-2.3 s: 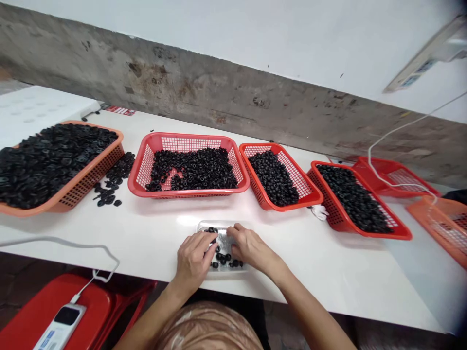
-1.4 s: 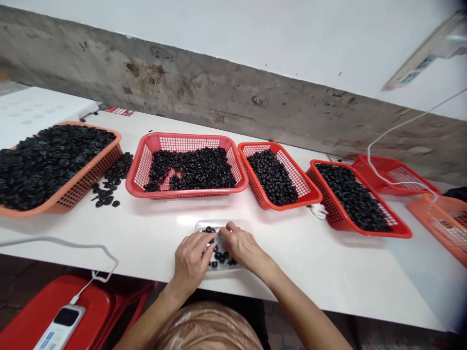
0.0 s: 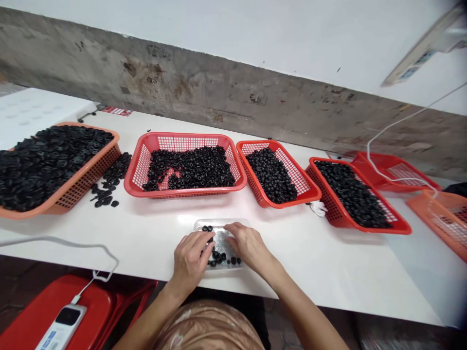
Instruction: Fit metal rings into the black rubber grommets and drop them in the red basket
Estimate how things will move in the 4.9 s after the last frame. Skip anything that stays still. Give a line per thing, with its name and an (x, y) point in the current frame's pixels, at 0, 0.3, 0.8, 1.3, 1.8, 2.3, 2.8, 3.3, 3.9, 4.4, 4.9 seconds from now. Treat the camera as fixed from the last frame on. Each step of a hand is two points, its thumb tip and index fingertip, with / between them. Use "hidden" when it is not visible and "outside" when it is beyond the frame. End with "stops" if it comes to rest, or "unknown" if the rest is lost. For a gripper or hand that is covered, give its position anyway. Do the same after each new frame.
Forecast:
black rubber grommet: (211, 240) (210, 240) (210, 240) (211, 240) (210, 240) (211, 241) (210, 241) hidden hidden hidden (220, 245)
left hand: (211, 242)/(216, 235) (211, 242)/(216, 235) (211, 242)/(216, 235) (211, 243)/(215, 235) (211, 243)/(215, 235) (211, 243)/(215, 235) (211, 243)/(215, 235) (210, 243)/(216, 233) (221, 245)/(227, 240) (220, 238)/(222, 240) (223, 241)/(228, 239)
right hand: (231, 236)/(225, 231) (228, 235)/(224, 237) (236, 228)/(231, 230) (237, 226)/(233, 229) (227, 236)/(223, 238) (229, 232)/(226, 235) (225, 233)/(224, 236) (226, 236)/(224, 235) (226, 245)/(227, 250) (234, 235)/(230, 231) (238, 238)/(230, 238)

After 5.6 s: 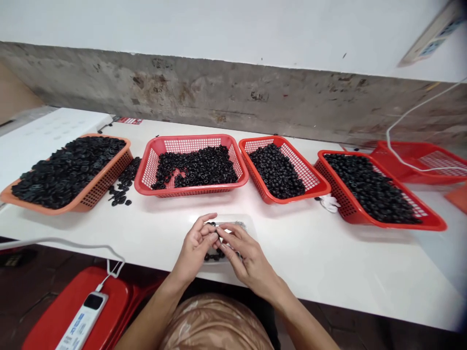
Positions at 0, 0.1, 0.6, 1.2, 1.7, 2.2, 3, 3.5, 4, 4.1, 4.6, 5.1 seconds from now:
black rubber grommet: (216, 231) (215, 230) (191, 227) (189, 228) (189, 229) (190, 228) (216, 192) (232, 170) (240, 165) stops
left hand: (218, 232)/(217, 216) (214, 229)/(215, 220) (192, 226)/(190, 222) (187, 225)/(190, 224) (188, 224)/(192, 227) (189, 224)/(193, 227) (212, 191)/(216, 192) (233, 165)/(236, 170) (242, 163)/(243, 158) stops
right hand: (225, 245)/(213, 229) (227, 237)/(217, 223) (221, 231)/(212, 232) (213, 240)/(207, 243) (223, 233)/(212, 237) (217, 250)/(218, 260) (221, 193)/(217, 192) (240, 173)/(231, 164) (252, 166)/(243, 159) (251, 166)/(243, 159) (248, 167)/(240, 160) (250, 165)/(242, 164)

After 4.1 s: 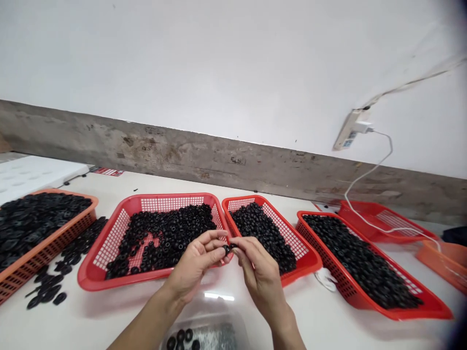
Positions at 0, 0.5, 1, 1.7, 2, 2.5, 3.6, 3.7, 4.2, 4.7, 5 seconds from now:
left hand: (229, 248)/(229, 235) (229, 245)/(225, 234) (229, 243)/(228, 235) (229, 243)/(226, 236) (231, 244)/(235, 243) (234, 247)/(238, 253) (232, 247)/(234, 252) (233, 247)/(235, 253) (235, 249)/(238, 251) (231, 245)/(233, 255) (234, 250)/(238, 262)
right hand: (239, 250)/(229, 242) (235, 248)/(226, 240) (237, 247)/(228, 244) (231, 250)/(225, 235) (230, 251)/(225, 236) (230, 250)/(226, 237) (235, 255)/(228, 240) (237, 253)/(228, 242) (240, 251)/(229, 243) (228, 253)/(225, 240) (230, 251)/(230, 240)

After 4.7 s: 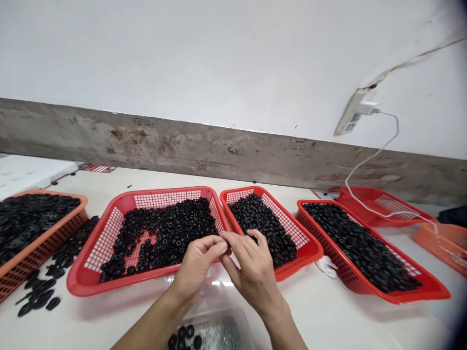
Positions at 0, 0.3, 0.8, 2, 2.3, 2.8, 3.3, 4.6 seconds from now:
black rubber grommet: (228, 248) (231, 249) hidden hidden hidden hidden hidden (237, 275)
left hand: (228, 242)/(231, 252) (232, 247)/(237, 259) (235, 247)/(236, 263) (192, 222)/(191, 219) (190, 219)/(189, 217) (196, 222)/(195, 220) (243, 282)/(247, 282) (248, 287)/(241, 273)
right hand: (225, 250)/(222, 236) (228, 248)/(227, 236) (226, 255)/(223, 240) (232, 342)/outside outside outside outside (226, 338)/(222, 341)

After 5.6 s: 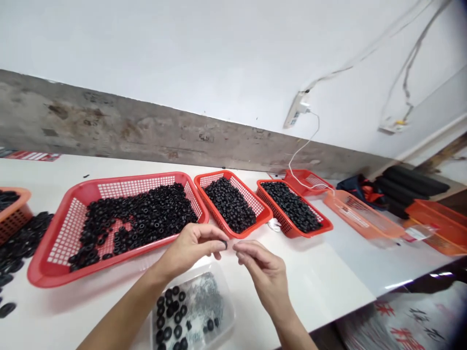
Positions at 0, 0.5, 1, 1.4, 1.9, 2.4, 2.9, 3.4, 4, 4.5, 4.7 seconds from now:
black rubber grommet: (225, 245) (223, 243) (222, 246) (209, 275) (196, 286) (184, 297) (171, 308) (174, 305) hidden hidden hidden
small black rubber plug: (188, 325) (188, 325) (188, 325) (188, 325) (188, 325) (188, 325) (188, 325) (186, 329) (189, 318) (196, 313) (193, 315)
tiny metal ring: (233, 247) (230, 244) (228, 243) (212, 276) hidden hidden hidden hidden hidden hidden hidden
left hand: (226, 246)/(229, 245) (224, 244)/(230, 240) (223, 248)/(231, 226) (210, 277)/(216, 246) (199, 327)/(199, 289) (194, 327)/(192, 296) (173, 304)/(173, 300) (172, 307)/(175, 304) (176, 308)/(178, 314) (192, 308)/(193, 306) (191, 309)/(193, 307)
right hand: (238, 252)/(233, 248) (234, 246)/(237, 230) (236, 247)/(231, 230) (224, 278)/(215, 263) (211, 349)/(185, 338) (211, 345)/(186, 337) (207, 294)/(201, 294) (194, 321)/(194, 322) (200, 313)/(194, 314) (202, 306)/(200, 313) (201, 313)/(194, 312)

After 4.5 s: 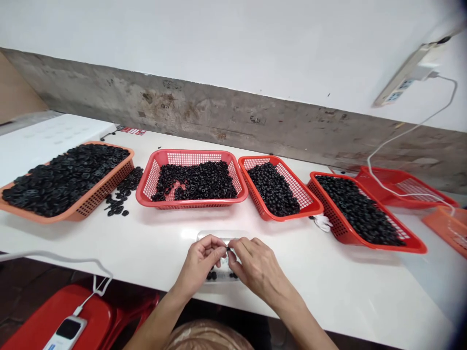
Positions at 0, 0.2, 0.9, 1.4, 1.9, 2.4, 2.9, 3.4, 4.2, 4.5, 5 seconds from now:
left hand: (225, 247)/(226, 248) (225, 246)/(226, 248) (221, 247)/(225, 245) (220, 244)/(219, 242) (224, 244)/(221, 237) (223, 238)/(220, 231) (226, 246)/(232, 248) (224, 245)/(226, 248) (225, 248)/(228, 252) (225, 247)/(226, 254) (224, 248)/(230, 251)
right hand: (234, 249)/(231, 253) (232, 251)/(227, 249) (235, 244)/(228, 243) (226, 248)/(219, 244) (237, 251)/(221, 244) (226, 247)/(222, 237) (231, 249)/(223, 244) (225, 254)/(223, 240) (221, 252)/(221, 240) (219, 254)/(220, 236) (228, 248)/(220, 247)

